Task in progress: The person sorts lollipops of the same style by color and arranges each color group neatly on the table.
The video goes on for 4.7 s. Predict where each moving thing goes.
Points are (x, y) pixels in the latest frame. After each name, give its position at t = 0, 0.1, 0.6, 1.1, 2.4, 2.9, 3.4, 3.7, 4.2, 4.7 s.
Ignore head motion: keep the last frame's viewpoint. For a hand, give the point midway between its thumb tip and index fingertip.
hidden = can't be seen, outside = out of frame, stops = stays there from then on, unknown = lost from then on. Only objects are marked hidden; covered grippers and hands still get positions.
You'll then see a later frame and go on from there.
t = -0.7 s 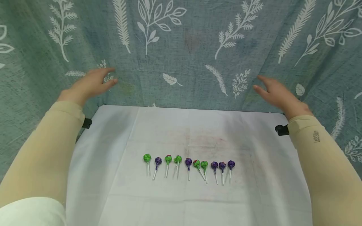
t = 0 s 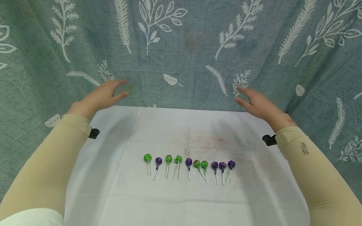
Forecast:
purple lollipop: (158, 164) (158, 164) (158, 164) (158, 164) (158, 164) (158, 164) (158, 164) (158, 164) (159, 154) (164, 142)
left hand: (122, 88) (124, 90) (130, 97) (135, 109) (149, 139) (153, 155) (153, 160) (153, 160) (153, 151) (158, 139)
right hand: (229, 95) (227, 96) (220, 106) (212, 115) (185, 149) (180, 160) stops

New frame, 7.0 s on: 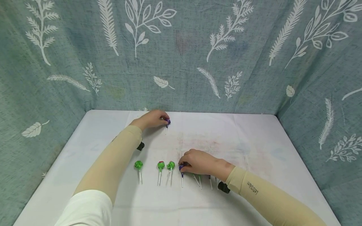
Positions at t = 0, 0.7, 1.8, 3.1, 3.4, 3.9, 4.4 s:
purple lollipop: (182, 170) (182, 158) (182, 132) (179, 125) stops
right hand: (173, 168) (173, 154) (174, 130) (171, 122) (172, 122) (172, 121) (179, 126)

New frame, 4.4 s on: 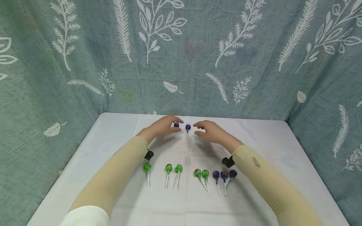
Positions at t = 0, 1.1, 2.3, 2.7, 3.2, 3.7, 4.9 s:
purple lollipop: (216, 178) (216, 178) (216, 176) (217, 175) (217, 176) (216, 167) (204, 129)
left hand: (176, 127) (206, 157) (211, 173) (211, 174) (211, 174) (210, 165) (198, 127)
right hand: (187, 129) (219, 157) (218, 171) stops

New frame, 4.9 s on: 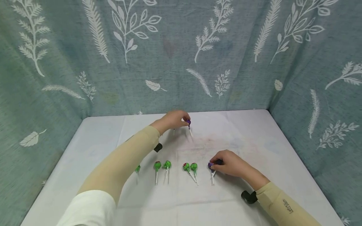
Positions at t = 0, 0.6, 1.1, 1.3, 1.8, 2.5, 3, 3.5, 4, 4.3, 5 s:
purple lollipop: (211, 168) (211, 168) (211, 168) (211, 168) (210, 165) (207, 146) (206, 135) (203, 129) (200, 126) (197, 124) (194, 124)
right hand: (204, 164) (204, 165) (203, 165) (203, 164) (203, 162) (200, 143) (198, 133) (194, 126) (192, 124) (189, 122) (187, 121)

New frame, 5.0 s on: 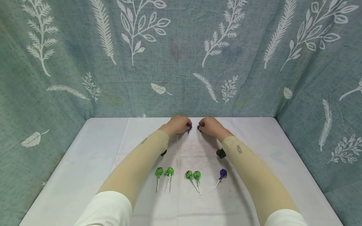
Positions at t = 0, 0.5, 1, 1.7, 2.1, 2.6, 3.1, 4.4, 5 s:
purple lollipop: (222, 175) (222, 175) (222, 175) (222, 175) (222, 175) (222, 175) (223, 174) (220, 151) (217, 138)
right hand: (192, 126) (192, 126) (196, 131) (209, 145) (214, 154) (218, 162) (215, 169) (213, 147) (209, 135)

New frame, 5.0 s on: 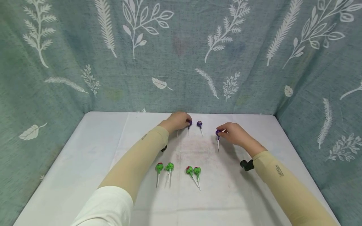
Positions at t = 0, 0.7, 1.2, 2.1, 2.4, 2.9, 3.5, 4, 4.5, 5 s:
purple lollipop: (218, 135) (213, 127) (212, 126) (208, 125) stops
left hand: (184, 122) (184, 123) (184, 122) (184, 122) (184, 123) (180, 122) (168, 128) (150, 139) (130, 150) (126, 161)
right hand: (210, 132) (205, 124) (203, 120) (199, 120) (199, 120) (196, 122) (178, 133) (160, 146) (148, 157) (146, 165)

